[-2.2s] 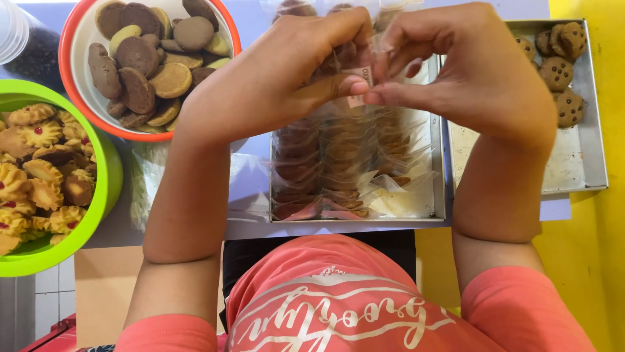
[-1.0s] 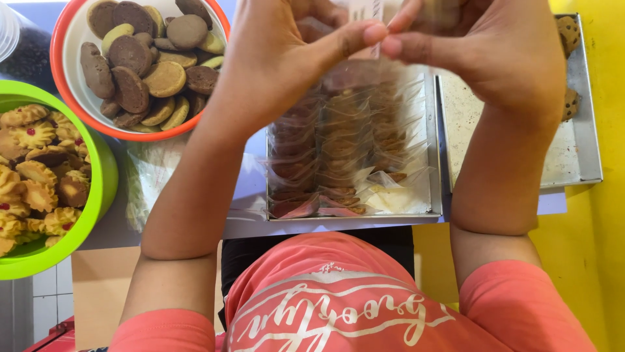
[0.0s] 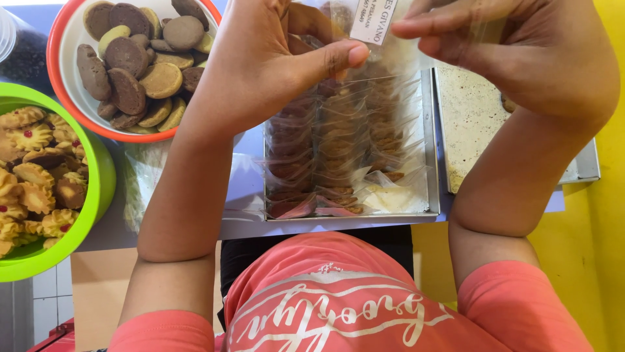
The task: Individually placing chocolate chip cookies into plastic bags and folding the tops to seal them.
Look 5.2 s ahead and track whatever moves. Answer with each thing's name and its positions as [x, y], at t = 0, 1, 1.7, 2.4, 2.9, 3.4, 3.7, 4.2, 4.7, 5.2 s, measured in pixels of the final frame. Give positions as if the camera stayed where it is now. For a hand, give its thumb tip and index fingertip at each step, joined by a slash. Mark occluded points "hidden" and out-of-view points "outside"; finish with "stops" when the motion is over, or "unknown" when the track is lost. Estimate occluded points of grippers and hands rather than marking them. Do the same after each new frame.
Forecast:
clear plastic bag with white label: [410, 24] [428, 28] [414, 35] [411, 42] [402, 48] [395, 51] [384, 47] [385, 50] [380, 53] [381, 39]
left hand: [374, 53]/[341, 57] [389, 75]/[349, 49] [396, 79]/[346, 50] [370, 59]/[374, 34] [367, 56]/[366, 65] [413, 72]/[399, 17] [414, 60]/[408, 11] [400, 38]/[409, 4] [389, 21]/[387, 17] [394, 32]/outside
right hand: [424, 46]/[406, 22] [391, 32]/[423, 28] [398, 43]/[411, 19] [416, 56]/[404, 35] [422, 49]/[409, 25] [418, 53]/[414, 24] [415, 41]/[418, 16] [403, 59]/[404, 28] [403, 55]/[402, 27] [418, 29]/[404, 27]

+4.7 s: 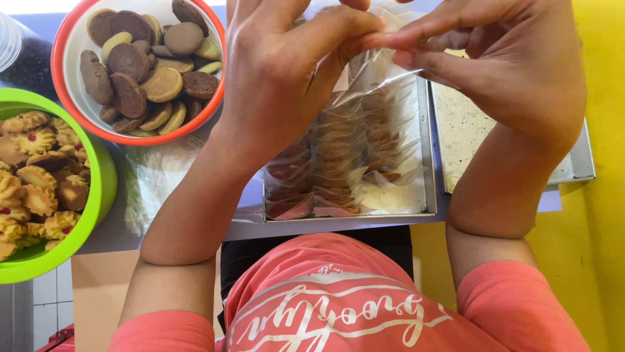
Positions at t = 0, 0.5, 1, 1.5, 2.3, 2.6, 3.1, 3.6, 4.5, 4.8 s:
clear plastic bag with white label: [371, 57] [371, 44] [362, 50] [352, 74] [350, 94] [347, 92] [337, 68] [338, 68] [337, 68] [328, 57]
chocolate chip cookie: hidden hidden [556, 30] [556, 30] [556, 30] [556, 30] [557, 31] [557, 32] [588, 13] [474, 7]
left hand: [377, 26]/[376, 23] [382, 37]/[367, 2] [349, 65]/[355, 27] [343, 115]/[347, 62] [343, 108]/[352, 78] [347, 112]/[356, 87] [314, 77]/[318, 70] [316, 76]/[321, 73] [317, 76]/[322, 72] [310, 70]/[315, 64]
right hand: [393, 59]/[392, 32] [407, 34]/[394, 32] [385, 51]/[381, 33] [366, 94]/[347, 89] [371, 96]/[346, 97] [365, 104]/[346, 105] [468, 28]/[472, 19] [535, 32]/[567, 12] [589, 12]/[604, 8] [490, 7]/outside

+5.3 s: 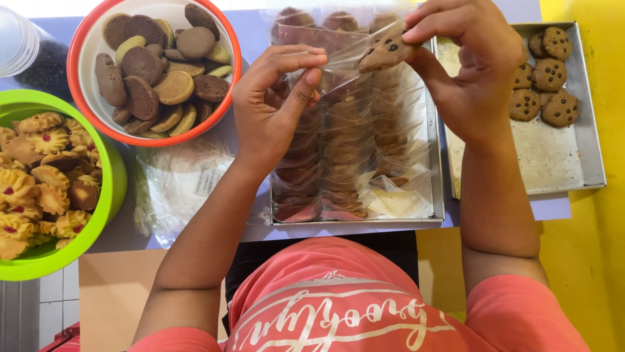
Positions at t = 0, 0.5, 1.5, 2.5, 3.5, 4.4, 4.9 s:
clear plastic bag with white label: [342, 61] [346, 60] [354, 76] [351, 82] [346, 77] [350, 91] [351, 93]
chocolate chip cookie: [388, 51] [378, 53] [363, 76] [355, 84] [332, 92] [346, 97] [352, 96]
left hand: [317, 70]/[324, 63] [338, 88]/[329, 53] [333, 91]/[339, 52] [316, 78]/[299, 21] [332, 96]/[292, 26] [370, 130]/[374, 101] [337, 89]/[334, 93]
right hand: [401, 39]/[414, 36] [386, 56]/[401, 33] [376, 70]/[396, 51] [370, 76]/[395, 54] [372, 95]/[396, 49] [371, 83]/[383, 37] [369, 90]/[381, 49]

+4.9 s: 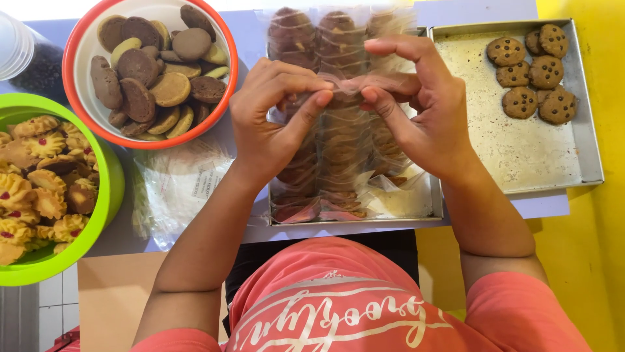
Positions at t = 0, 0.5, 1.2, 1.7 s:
clear plastic bag with white label: [345, 93] outside [402, 195] [393, 183]
chocolate chip cookie: [344, 97] outside [406, 199] [392, 184]
left hand: [330, 90]/[328, 94] [287, 66]/[295, 56] [250, 71]/[257, 63] [222, 203]/[206, 173]
right hand: [363, 90]/[374, 49] outside [434, 193]/[426, 193] [412, 194]/[414, 188]

